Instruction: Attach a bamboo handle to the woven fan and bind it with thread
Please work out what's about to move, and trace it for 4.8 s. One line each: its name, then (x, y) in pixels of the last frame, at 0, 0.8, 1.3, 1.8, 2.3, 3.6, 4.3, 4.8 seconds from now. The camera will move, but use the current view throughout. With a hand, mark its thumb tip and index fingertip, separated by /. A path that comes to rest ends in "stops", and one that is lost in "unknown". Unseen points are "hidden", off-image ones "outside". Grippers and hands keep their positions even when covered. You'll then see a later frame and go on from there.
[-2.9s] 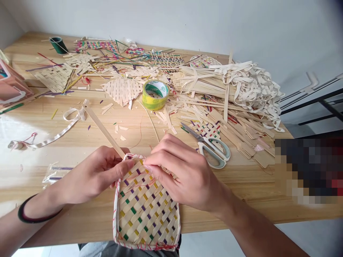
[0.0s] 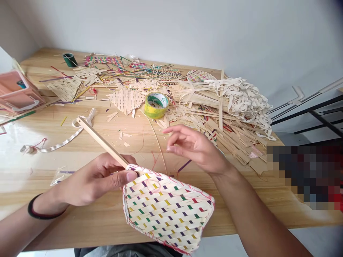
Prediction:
woven bamboo fan: (167, 209) (161, 208) (161, 210) (160, 210) (160, 206) (151, 207) (175, 231) (181, 232)
flat bamboo handle: (105, 144) (99, 141) (99, 141) (100, 141) (103, 139) (114, 140) (81, 208) (100, 199)
thin red thread: (159, 171) (181, 138) (188, 140) (198, 141) (187, 146) (156, 160) hidden hidden
left hand: (141, 175)/(142, 192) (138, 171)/(135, 190) (137, 172)/(136, 191) (138, 172)/(139, 188) (137, 172)/(136, 187) (139, 171)/(141, 190) (128, 244)/(150, 256) (135, 216)/(163, 224)
right hand: (166, 148)/(161, 133) (213, 116)/(222, 105) (235, 115)/(249, 107) (254, 112)/(275, 110) (242, 115)/(249, 107) (158, 152)/(157, 157) (175, 238)/(172, 225) (159, 223)/(163, 224)

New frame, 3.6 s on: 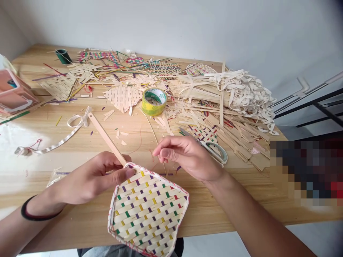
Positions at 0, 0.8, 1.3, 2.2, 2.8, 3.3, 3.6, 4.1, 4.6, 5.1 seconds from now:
woven bamboo fan: (148, 209) (173, 235) (179, 236) (156, 201) (156, 199) (154, 199) stops
flat bamboo handle: (109, 141) (74, 214) (93, 205) (116, 147) (118, 146) (119, 146) (116, 144) stops
thin red thread: (153, 161) hidden hidden (155, 181) (155, 182) (151, 181) (149, 184) (149, 184) (151, 184) (152, 183)
left hand: (136, 172)/(138, 192) (124, 250)/outside (130, 220)/(160, 227) (139, 170)/(147, 180) (141, 170)/(148, 180) (141, 167)/(147, 180) (140, 169)/(148, 176) (140, 169)/(149, 177) (137, 172)/(146, 178) (138, 172)/(150, 178)
right hand: (155, 152)/(154, 157) (172, 243)/(170, 228) (156, 226)/(160, 226) (159, 158)/(156, 162) (153, 164)/(150, 160) (162, 158)/(152, 161) (156, 164)/(147, 166) (157, 164)/(150, 168) (160, 165)/(153, 165) (171, 163)/(151, 170)

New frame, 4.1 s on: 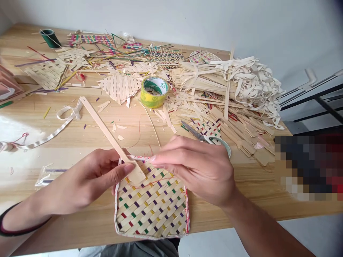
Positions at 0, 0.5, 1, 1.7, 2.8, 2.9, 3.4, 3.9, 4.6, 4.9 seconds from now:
right hand: (157, 160)/(149, 166) (161, 162)/(153, 163) (174, 160)/(150, 169) (151, 168)/(146, 165) (145, 167)/(150, 174) (145, 168)/(150, 176) (147, 171)/(149, 175) (147, 170)/(147, 175) (148, 171)/(149, 178) (150, 174)/(149, 183)

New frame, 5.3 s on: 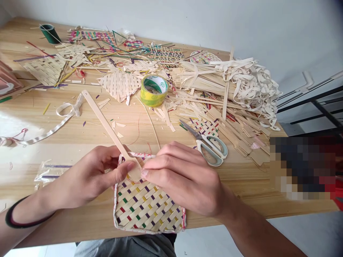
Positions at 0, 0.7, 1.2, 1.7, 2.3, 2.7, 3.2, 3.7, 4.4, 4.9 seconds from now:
woven bamboo fan: (150, 194) (150, 191) (153, 194) (161, 199) (159, 197) (160, 204) (160, 208) (161, 204) (157, 203) (147, 186)
flat bamboo handle: (111, 133) (110, 133) (107, 135) (99, 137) (103, 138) (95, 135) (88, 137) (88, 137) (94, 135) (99, 128)
thin red thread: (140, 182) (142, 179) (163, 181) (165, 188) (165, 185) (163, 179) (164, 179) (153, 163) (158, 166) (154, 163)
left hand: (137, 167)/(149, 166) (137, 164)/(147, 167) (136, 166)/(145, 176) (132, 174)/(146, 184) (133, 171)/(147, 181) (129, 167)/(143, 180) (122, 173)/(136, 186) (123, 171)/(131, 184) (124, 166)/(134, 172) (124, 155)/(128, 166)
right hand: (148, 173)/(147, 182) (147, 164)/(146, 171) (192, 136)/(178, 141) (149, 186)/(142, 173) (147, 175)/(147, 172) (159, 144)/(162, 149) (170, 133)/(172, 138) (178, 125)/(177, 128) (189, 117)/(185, 120) (187, 121)/(182, 123)

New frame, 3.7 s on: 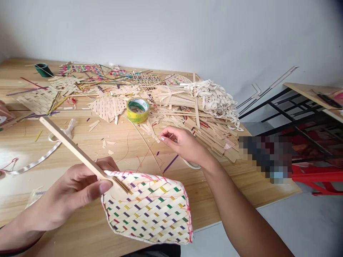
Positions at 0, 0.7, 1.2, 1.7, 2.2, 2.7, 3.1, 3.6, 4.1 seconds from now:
woven bamboo fan: (147, 208) (146, 208) (138, 196) (136, 191) (137, 192) (137, 191) (137, 189) (139, 216) (141, 222)
flat bamboo handle: (84, 158) (89, 156) (93, 150) (92, 148) (91, 150) (94, 150) (95, 150) (110, 161) (104, 161)
thin red thread: (145, 176) (150, 179) (143, 174) (135, 174) (132, 176) (129, 176) (124, 175) (128, 185) (139, 177)
left hand: (115, 184)/(123, 195) (115, 180)/(125, 184) (116, 170)/(120, 181) (117, 167)/(116, 183) (121, 169)/(116, 186) (123, 168)/(119, 181) (125, 167)/(120, 178) (129, 179)/(136, 187) (124, 185)/(128, 200)
right hand: (161, 138)/(161, 141) (170, 130)/(167, 133) (165, 135)/(161, 137) (140, 166)/(139, 163) (138, 160)/(136, 170) (134, 167)/(132, 174) (137, 185)/(126, 182) (141, 159)/(125, 150) (153, 145)/(144, 143)

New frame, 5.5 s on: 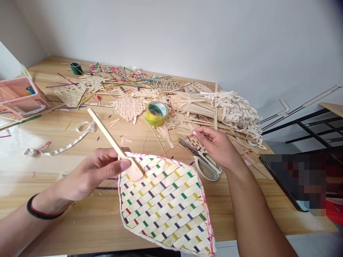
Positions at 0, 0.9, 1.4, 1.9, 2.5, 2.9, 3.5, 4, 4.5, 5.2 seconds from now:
woven bamboo fan: (163, 202) (159, 201) (156, 202) (153, 204) (147, 214) (143, 232) (143, 227) (144, 219) (140, 214) (140, 212)
flat bamboo handle: (114, 143) (118, 142) (120, 143) (120, 143) (128, 151) (143, 170) (145, 168) (152, 161) (156, 155) (156, 154)
thin red thread: (163, 157) (162, 156) (160, 157) (160, 159) (153, 171) (150, 207) (150, 207) (153, 198) (148, 188) (146, 172)
left hand: (132, 162)/(141, 173) (136, 159)/(134, 170) (135, 157)/(135, 169) (139, 159)/(133, 171) (145, 169)/(143, 183) (153, 190)/(147, 208) (155, 191)/(161, 201) (151, 187)/(158, 192) (146, 173)/(147, 167) (150, 177)/(141, 179)
right hand: (189, 132)/(191, 138) (192, 136)/(192, 140) (194, 136)/(194, 140) (192, 136)/(193, 142) (179, 140)/(172, 136) (153, 171)/(136, 166) (151, 168)/(133, 163) (155, 167)/(142, 157) (153, 162)/(147, 155) (153, 160)/(148, 152)

